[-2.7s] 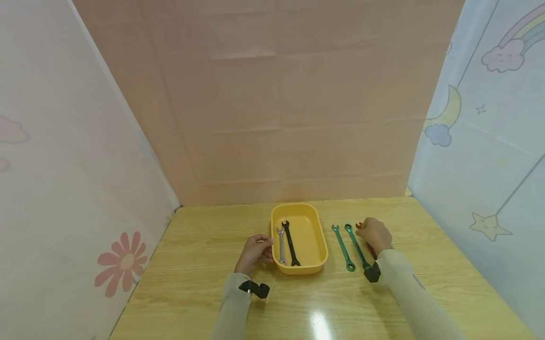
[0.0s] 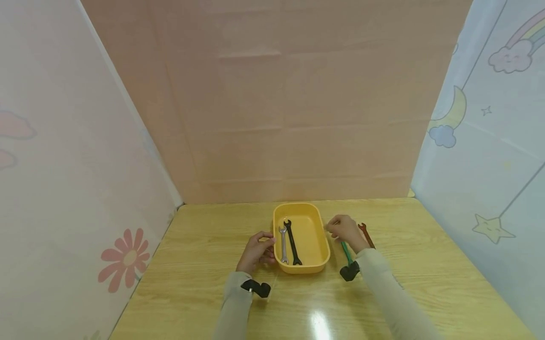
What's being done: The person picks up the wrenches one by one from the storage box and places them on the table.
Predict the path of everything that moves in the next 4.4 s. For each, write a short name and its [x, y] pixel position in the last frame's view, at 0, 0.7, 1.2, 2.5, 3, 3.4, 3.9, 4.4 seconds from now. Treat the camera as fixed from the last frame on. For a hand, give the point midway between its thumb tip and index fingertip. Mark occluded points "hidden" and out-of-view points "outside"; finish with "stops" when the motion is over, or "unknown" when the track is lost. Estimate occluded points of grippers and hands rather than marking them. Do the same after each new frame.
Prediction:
left hand: [278, 242] [279, 242] [279, 242] [292, 228] [294, 229] [298, 236] [300, 240] [301, 228]

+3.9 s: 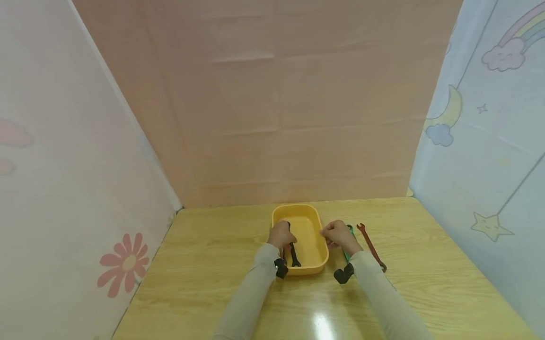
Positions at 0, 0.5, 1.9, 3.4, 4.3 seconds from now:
left hand: [298, 242] [299, 230] [297, 235] [302, 235] [306, 240]

